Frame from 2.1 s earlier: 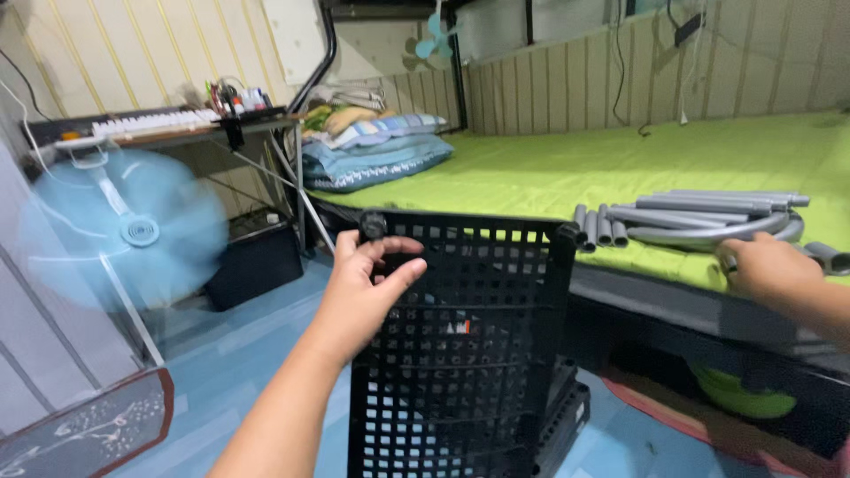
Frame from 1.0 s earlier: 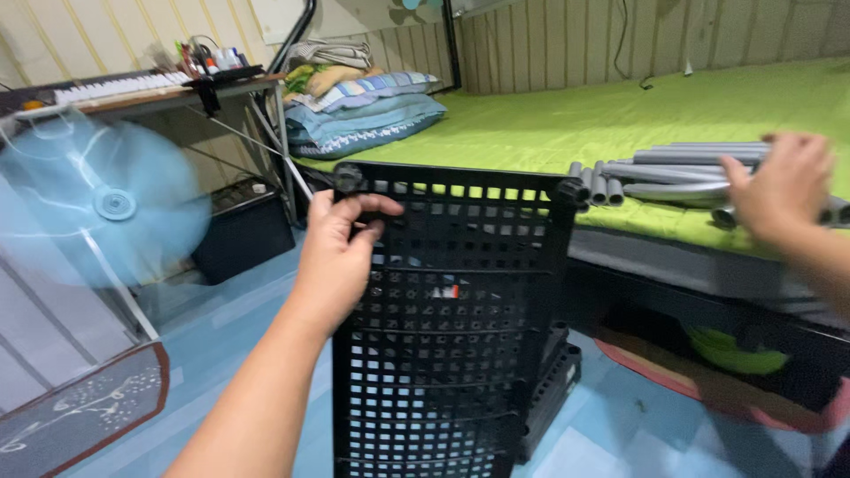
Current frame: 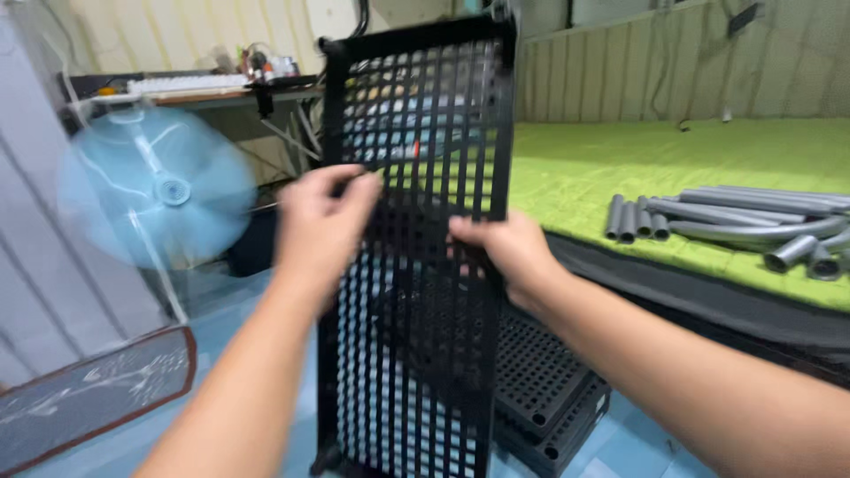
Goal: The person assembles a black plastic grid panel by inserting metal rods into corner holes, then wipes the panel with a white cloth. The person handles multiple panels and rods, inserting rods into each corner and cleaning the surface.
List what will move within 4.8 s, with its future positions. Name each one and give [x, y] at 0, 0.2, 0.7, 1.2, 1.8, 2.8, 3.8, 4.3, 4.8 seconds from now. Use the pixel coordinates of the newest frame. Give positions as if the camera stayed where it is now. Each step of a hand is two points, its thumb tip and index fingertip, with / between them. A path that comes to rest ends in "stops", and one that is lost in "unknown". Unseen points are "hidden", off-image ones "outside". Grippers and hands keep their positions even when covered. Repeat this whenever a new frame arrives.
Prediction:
black plastic grid panel: [414, 252] [399, 248] [372, 273] [359, 329] [374, 383] [386, 467] [262, 321] [289, 323] [135, 184]
left hand: [372, 185]/[361, 176] [434, 217]/[420, 203] [418, 348]/[381, 289] [313, 333]/[315, 308] [281, 390]/[301, 390] [313, 470]/outside [130, 298]/[139, 295] [138, 243]/[185, 275] outside
right hand: [455, 227]/[458, 230] [429, 191]/[432, 189] [387, 213]/[388, 216] [467, 343]/[491, 349] [440, 341]/[437, 373] [491, 459]/[493, 477] [405, 380]/[408, 392] [411, 380]/[407, 391] [409, 363]/[400, 334]

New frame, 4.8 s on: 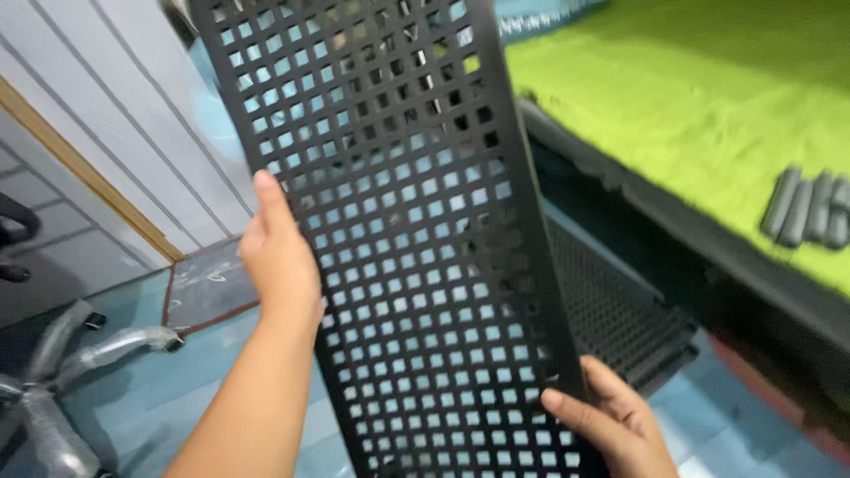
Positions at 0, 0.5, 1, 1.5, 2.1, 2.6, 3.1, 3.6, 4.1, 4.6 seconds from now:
black plastic grid panel: [398, 232] [244, 70] hidden hidden hidden hidden hidden outside outside outside
left hand: [262, 177]/[310, 197] outside/[81, 175] unknown
right hand: [559, 403]/[553, 367] [479, 188]/[464, 203] unknown

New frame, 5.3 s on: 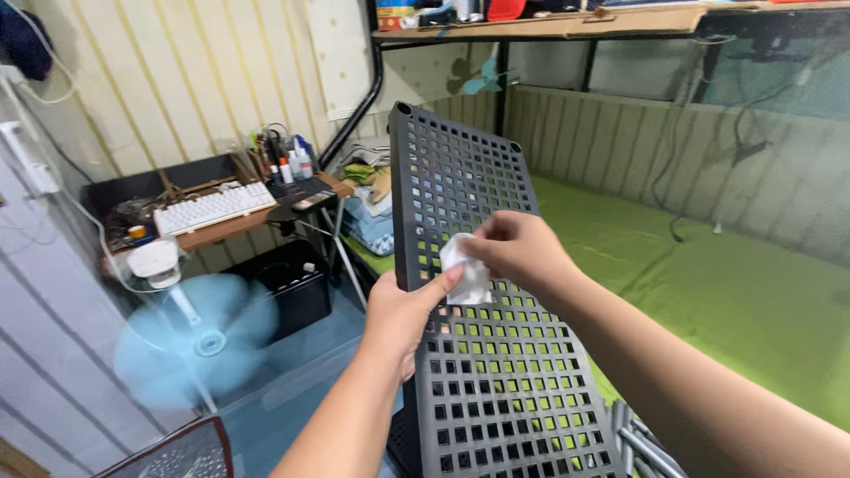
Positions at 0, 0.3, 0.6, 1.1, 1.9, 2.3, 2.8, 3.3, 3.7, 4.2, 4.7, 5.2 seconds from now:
black plastic grid panel: [485, 285] [505, 287] [482, 290] [473, 300] [418, 297] [421, 294] [443, 261] [461, 272] [459, 253] [467, 254] [473, 273] [448, 289]
white cloth: [465, 271] [471, 278] [509, 280] [449, 295] [492, 299] [495, 269] [432, 229] [414, 227] [571, 209] [588, 332] [475, 365] [549, 266]
left hand: [456, 273]/[445, 273] [461, 282]/[453, 280] [445, 281]/[434, 285] [442, 292]/[432, 293] [365, 277]/[367, 296] [360, 268]/[366, 286] [353, 235]/[380, 240] [375, 238]/[398, 256] [353, 234]/[385, 243] [352, 223]/[387, 235] [363, 245]/[392, 261] [351, 263]/[383, 266]
right hand: [468, 243]/[477, 248] [494, 283]/[481, 269] [521, 247]/[511, 256] [433, 268]/[452, 281] [493, 219]/[490, 248] [540, 230]/[509, 248] [420, 296]/[421, 236] [431, 326]/[429, 263] [527, 270]/[546, 218] [550, 393]/[565, 347] [484, 437]/[481, 370] [515, 312]/[533, 265]

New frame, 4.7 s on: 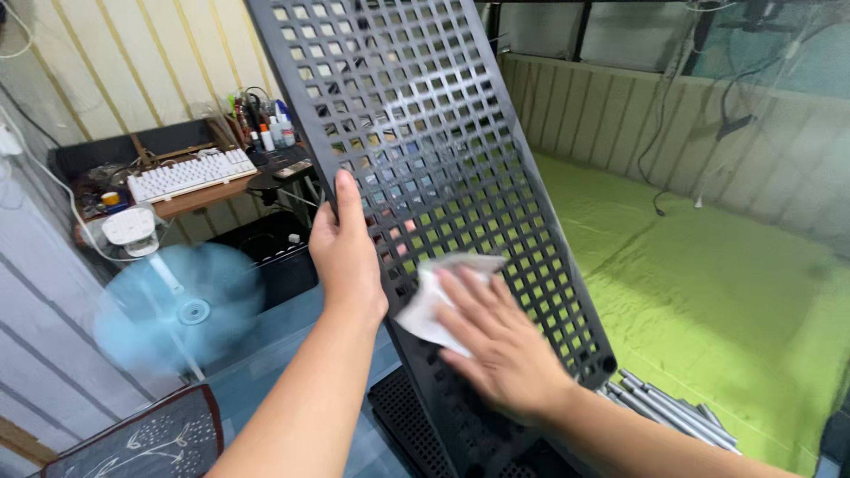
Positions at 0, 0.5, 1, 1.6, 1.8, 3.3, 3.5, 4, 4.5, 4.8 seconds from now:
black plastic grid panel: [438, 206] [421, 229] [413, 316] [429, 336] [424, 346] [424, 369] [419, 381] [430, 385] [439, 414] [441, 426]
white cloth: [445, 295] [510, 211] [427, 351] [439, 315] [410, 351] [439, 386] [468, 377] [412, 387] [414, 348] [461, 329]
left hand: [340, 179]/[368, 199] [332, 203]/[361, 209] [350, 304]/[371, 298] [369, 330]/[387, 320] [369, 342]/[381, 326] [372, 361]/[387, 357] [369, 369]/[386, 366] [383, 376]/[398, 368] [404, 390]/[410, 387] [414, 403]/[422, 407]
right hand: [450, 345]/[448, 292] [480, 248]/[497, 207] [432, 384]/[428, 361] [423, 341]/[431, 321] [407, 379]/[406, 359] [439, 411]/[432, 387] [460, 396]/[459, 371] [414, 413]/[411, 393] [413, 369]/[414, 346] [445, 339]/[449, 322]

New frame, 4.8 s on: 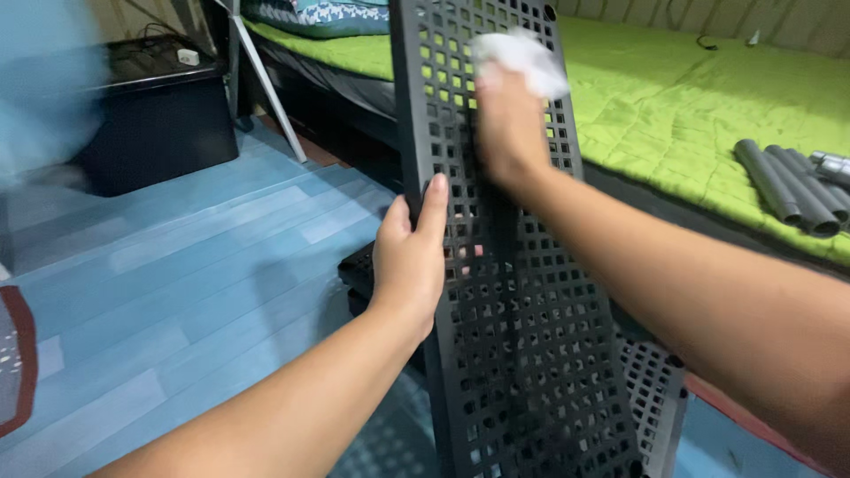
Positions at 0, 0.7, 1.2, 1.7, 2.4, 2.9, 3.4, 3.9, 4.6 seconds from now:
black plastic grid panel: [505, 232] [503, 229] [474, 192] [477, 182] [499, 195] [511, 204] [504, 195] [518, 204] [482, 174]
white cloth: [519, 64] [456, 48] [559, 126] [549, 130] [472, 146] [480, 210] [483, 157] [485, 176] [557, 198]
left hand: [440, 176]/[452, 203] [424, 175]/[434, 206] [384, 137]/[412, 159] [380, 138]/[405, 156] [404, 163]/[426, 178] [416, 162]/[443, 183] [410, 165]/[434, 178] [425, 169]/[453, 182] [376, 116]/[404, 133]
right hand: [486, 82]/[487, 65] [441, 109]/[431, 58] [535, 159]/[546, 131] [494, 168]/[515, 144] [448, 204]/[442, 151] [476, 278]/[466, 228] [463, 210]/[458, 165] [450, 238]/[451, 180] [535, 252]/[534, 209]

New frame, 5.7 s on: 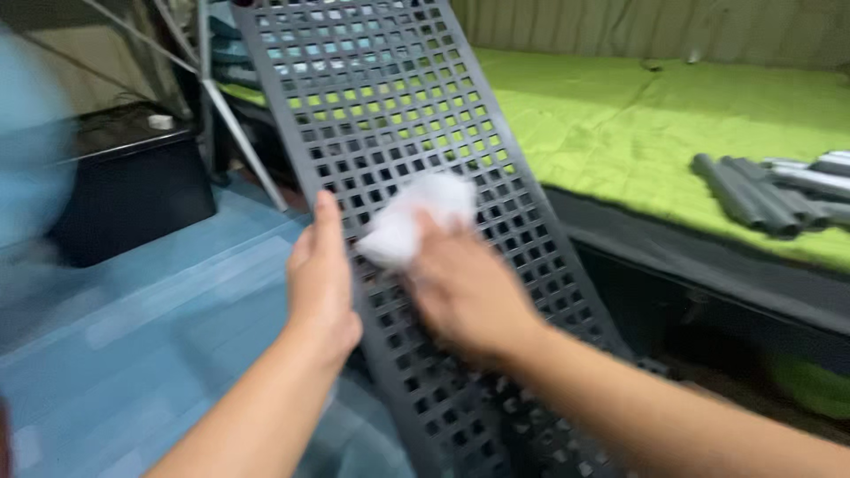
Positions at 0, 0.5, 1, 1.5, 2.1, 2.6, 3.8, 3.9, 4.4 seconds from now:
black plastic grid panel: [432, 226] [435, 222] [447, 216] [415, 205] [392, 206] [414, 205] [378, 218] [378, 223] [339, 251]
white cloth: [418, 216] [405, 236] [428, 194] [553, 226] [455, 400] [409, 286] [557, 223] [544, 233] [550, 371]
left hand: [329, 188]/[365, 205] [339, 197]/[371, 212] [348, 187]/[377, 204] [303, 167]/[337, 180] [278, 172]/[306, 188] [297, 170]/[325, 186] [264, 207]/[308, 211] [268, 212]/[315, 217] [253, 166]/[267, 193]
right hand: [423, 268]/[421, 244] [405, 304]/[397, 262] [408, 258]/[406, 232] [519, 262]/[528, 228] outside/[427, 422] [373, 382]/[379, 329] [533, 243]/[546, 209] [524, 250]/[541, 221] [557, 349]/[550, 352]

